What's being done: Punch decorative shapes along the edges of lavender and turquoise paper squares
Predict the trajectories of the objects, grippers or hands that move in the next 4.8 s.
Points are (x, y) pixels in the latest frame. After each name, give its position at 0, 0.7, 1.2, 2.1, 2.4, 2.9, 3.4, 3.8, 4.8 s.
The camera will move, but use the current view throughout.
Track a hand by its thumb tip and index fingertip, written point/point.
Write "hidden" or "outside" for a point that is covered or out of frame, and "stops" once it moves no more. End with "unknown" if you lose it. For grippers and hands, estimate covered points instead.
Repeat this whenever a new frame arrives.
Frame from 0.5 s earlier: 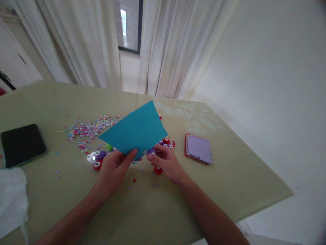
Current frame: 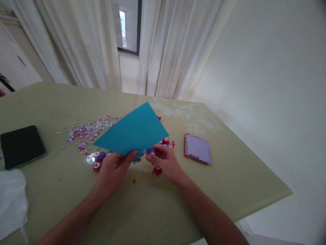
turquoise paper square: (135, 133) (135, 132) (138, 135) (139, 136) (139, 134) (121, 127) (143, 137) (134, 135) (133, 133)
red craft punch: (157, 170) (157, 170) (157, 170) (157, 170) (157, 170) (157, 170) (156, 173) (153, 157) (153, 151)
left hand: (138, 153)/(137, 163) (139, 153)/(138, 158) (142, 156)/(137, 168) (143, 156)/(142, 166) (142, 154)/(140, 161) (133, 148)/(133, 152) (144, 157)/(143, 162) (137, 150)/(133, 157) (136, 151)/(135, 163)
right hand: (144, 157)/(151, 156) (148, 153)/(152, 157) (149, 152)/(151, 156) (145, 153)/(153, 159) (145, 154)/(152, 159) (142, 157)/(145, 155) (150, 170)/(153, 162) (150, 163)/(149, 160) (152, 150)/(152, 150)

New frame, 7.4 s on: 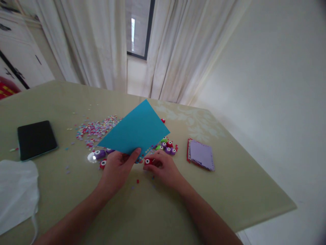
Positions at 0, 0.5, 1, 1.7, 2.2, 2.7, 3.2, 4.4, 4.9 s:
turquoise paper square: (137, 131) (154, 145) (140, 132) (143, 137) (147, 146) (148, 141) (148, 141) (136, 132) (143, 136)
red craft punch: (148, 162) (132, 158) (114, 154) stops
left hand: (141, 150)/(137, 164) (150, 158)/(148, 165) (144, 151)/(138, 163) (144, 154)/(141, 165) (145, 157)/(140, 168) (147, 157)/(142, 167) (147, 158)/(143, 166) (141, 150)/(135, 167) (146, 155)/(140, 168)
right hand: (144, 166)/(144, 160) (162, 152)/(161, 148) (157, 156)/(159, 150) (154, 158)/(159, 152) (159, 151)/(160, 154) (159, 149)/(162, 157) (158, 149)/(163, 157) (158, 148)/(160, 154) (158, 152)/(158, 152)

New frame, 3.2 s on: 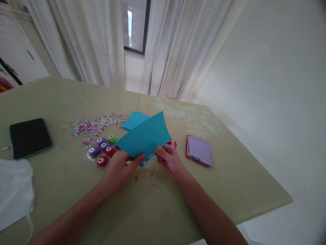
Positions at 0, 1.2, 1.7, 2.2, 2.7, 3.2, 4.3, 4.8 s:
turquoise paper square: (146, 138) (133, 128) (140, 132) (156, 158) (137, 130) (135, 129) (143, 136) (145, 137)
green craft punch: (157, 151) (159, 149) hidden hidden hidden hidden (112, 151) (112, 151)
purple craft punch: hidden hidden hidden hidden (166, 145) (162, 148) (159, 146) (159, 148)
left hand: (145, 154)/(141, 163) (139, 147)/(133, 164) (144, 152)/(137, 165) (150, 161)/(149, 166) (142, 149)/(136, 159) (140, 149)/(138, 155) (144, 153)/(140, 161) (144, 154)/(139, 164)
right hand: (156, 146)/(161, 154) (156, 145)/(158, 150) (157, 149)/(157, 149) unknown

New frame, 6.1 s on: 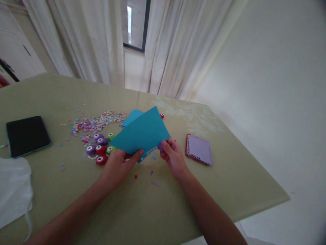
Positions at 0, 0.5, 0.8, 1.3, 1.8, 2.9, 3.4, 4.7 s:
turquoise paper square: (142, 134) (128, 126) (154, 143) (151, 158) (134, 128) (146, 134) (147, 136) (169, 160)
purple craft punch: (161, 146) (135, 162) (125, 159) (106, 153) stops
purple craft punch: hidden (172, 146) (170, 147) (167, 148) (165, 143) (159, 146) (160, 147) (137, 160)
left hand: (143, 150)/(138, 161) (138, 146)/(135, 156) (152, 159)/(150, 161) (150, 164)/(150, 167) (139, 145)/(134, 152) (143, 148)/(141, 156) (144, 149)/(142, 157) (157, 166)/(155, 179)
right hand: (162, 141)/(163, 146) (141, 164)/(135, 158) (167, 143)/(163, 143) (162, 147)/(162, 143) (161, 142)/(163, 136) (159, 143)/(157, 148) (159, 143)/(160, 152) (164, 144)/(168, 144)

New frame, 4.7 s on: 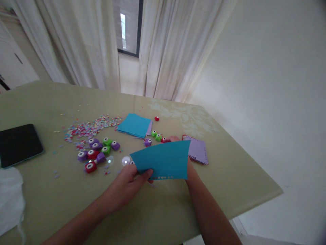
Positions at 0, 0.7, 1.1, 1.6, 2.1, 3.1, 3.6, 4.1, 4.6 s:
turquoise paper square: (164, 161) (131, 129) (136, 134) (142, 144) (141, 140) (135, 134) (134, 137) (141, 141) (127, 131)
purple craft punch: hidden (158, 146) (159, 147) (158, 146) (159, 147) (167, 143) hidden hidden hidden
red craft punch: (165, 141) (165, 141) (165, 141) (165, 141) (165, 141) (165, 141) (166, 142) (166, 143) (157, 146)
left hand: (153, 168)/(151, 181) (134, 146)/(134, 153) (138, 150)/(138, 159) (139, 154)/(139, 164) (140, 154)/(141, 163) (138, 151)/(138, 162) (140, 157)/(140, 167) (138, 153)/(136, 157) (134, 148)/(134, 157)
right hand: (160, 146)/(163, 146) (151, 150)/(156, 147) (155, 145)/(157, 147) (157, 142)/(157, 148) (157, 142)/(158, 149) (169, 134)/(164, 141) (139, 164)/(139, 168) (164, 147)/(161, 142) (160, 142)/(154, 147)

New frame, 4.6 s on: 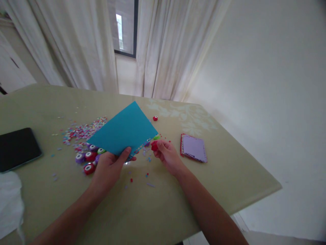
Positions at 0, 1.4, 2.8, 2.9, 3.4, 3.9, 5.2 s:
turquoise paper square: (124, 131) (133, 135) (135, 136) (135, 137) (133, 137) (131, 135) (135, 138)
left hand: (132, 148)/(133, 157) (135, 151)/(136, 161) stops
right hand: (157, 141)/(153, 146) (157, 143)/(158, 147) (144, 154)/(152, 153) (145, 153)/(152, 153) (149, 146)/(154, 148) (158, 139)/(156, 148) (155, 143)/(157, 141)

